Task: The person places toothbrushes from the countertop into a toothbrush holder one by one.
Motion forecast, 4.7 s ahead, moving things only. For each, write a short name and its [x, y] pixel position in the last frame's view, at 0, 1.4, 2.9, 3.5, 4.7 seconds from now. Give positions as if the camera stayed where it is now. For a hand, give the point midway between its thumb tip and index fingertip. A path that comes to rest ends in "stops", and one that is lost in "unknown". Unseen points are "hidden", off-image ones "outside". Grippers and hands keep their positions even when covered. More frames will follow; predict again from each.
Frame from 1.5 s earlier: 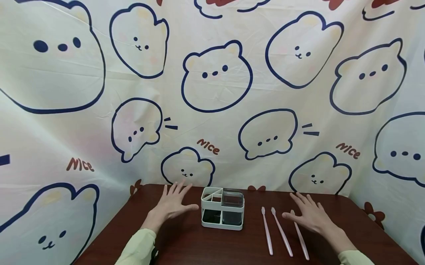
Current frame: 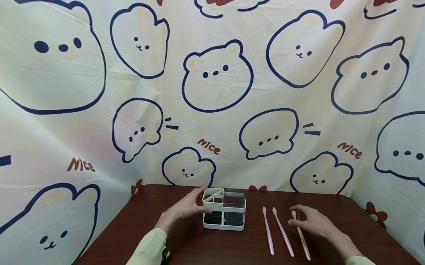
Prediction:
pink toothbrush: [301, 236] [301, 234] [300, 231] [293, 217] [277, 196]
right hand: [285, 216] [293, 227] [293, 229] [286, 215] [271, 196]

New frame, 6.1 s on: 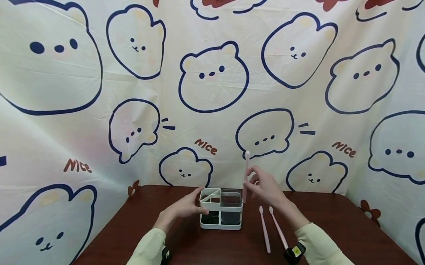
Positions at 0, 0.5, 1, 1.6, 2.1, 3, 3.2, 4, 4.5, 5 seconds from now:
pink toothbrush: [246, 177] [236, 175] [227, 175] [223, 176] [220, 178] [217, 190] [217, 191] [217, 200] stops
right hand: [240, 180] [230, 179] [221, 179] [217, 179] [214, 181] [212, 190] [212, 193] [212, 200] stops

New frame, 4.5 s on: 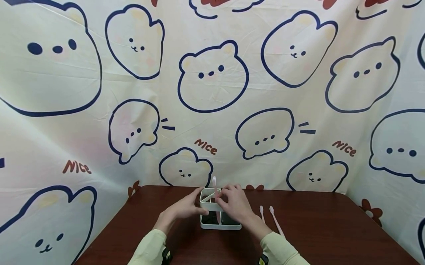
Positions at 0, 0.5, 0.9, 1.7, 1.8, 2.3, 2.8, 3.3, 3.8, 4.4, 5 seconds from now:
right hand: [212, 199] [211, 199] [216, 198] [232, 197] [235, 198] [245, 202] [251, 208] [257, 215] [262, 221] [268, 227] [272, 229]

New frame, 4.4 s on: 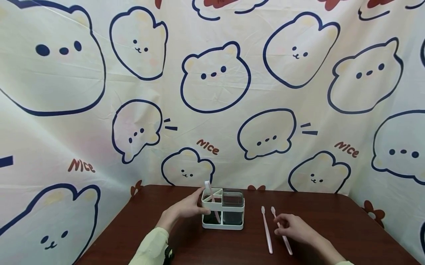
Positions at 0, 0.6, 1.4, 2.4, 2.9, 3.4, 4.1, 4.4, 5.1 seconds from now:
pink toothbrush: [282, 231] [283, 231] [283, 231] [277, 211] [272, 203] [265, 196] [250, 187] [243, 183] [230, 180]
right hand: [270, 227] [274, 230] [275, 231] [271, 213] [267, 206] [261, 199] [245, 191] [238, 188] [224, 184]

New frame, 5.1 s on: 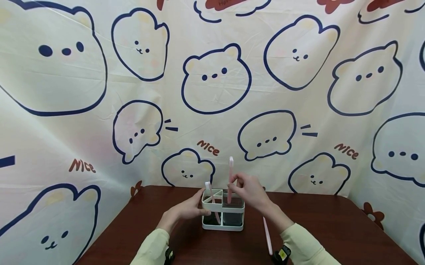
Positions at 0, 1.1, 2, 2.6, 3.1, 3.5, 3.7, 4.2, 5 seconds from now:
pink toothbrush: [230, 180] [219, 183] [219, 198] [219, 202] stops
right hand: [224, 184] [214, 188] [214, 198] [215, 200] [224, 199] [229, 199] [233, 199] [242, 202] [248, 210]

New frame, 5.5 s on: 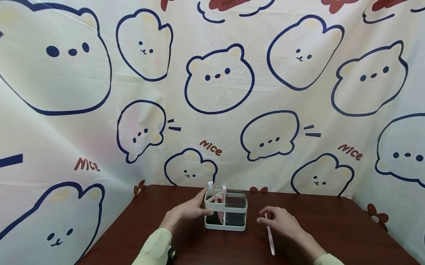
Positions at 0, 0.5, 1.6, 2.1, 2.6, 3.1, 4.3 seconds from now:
pink toothbrush: [270, 232] [270, 232] [269, 231] [268, 231] [269, 228] [266, 219] [255, 197]
right hand: [253, 217] [258, 223] [263, 229] [262, 233] [262, 229] [260, 219] [250, 199]

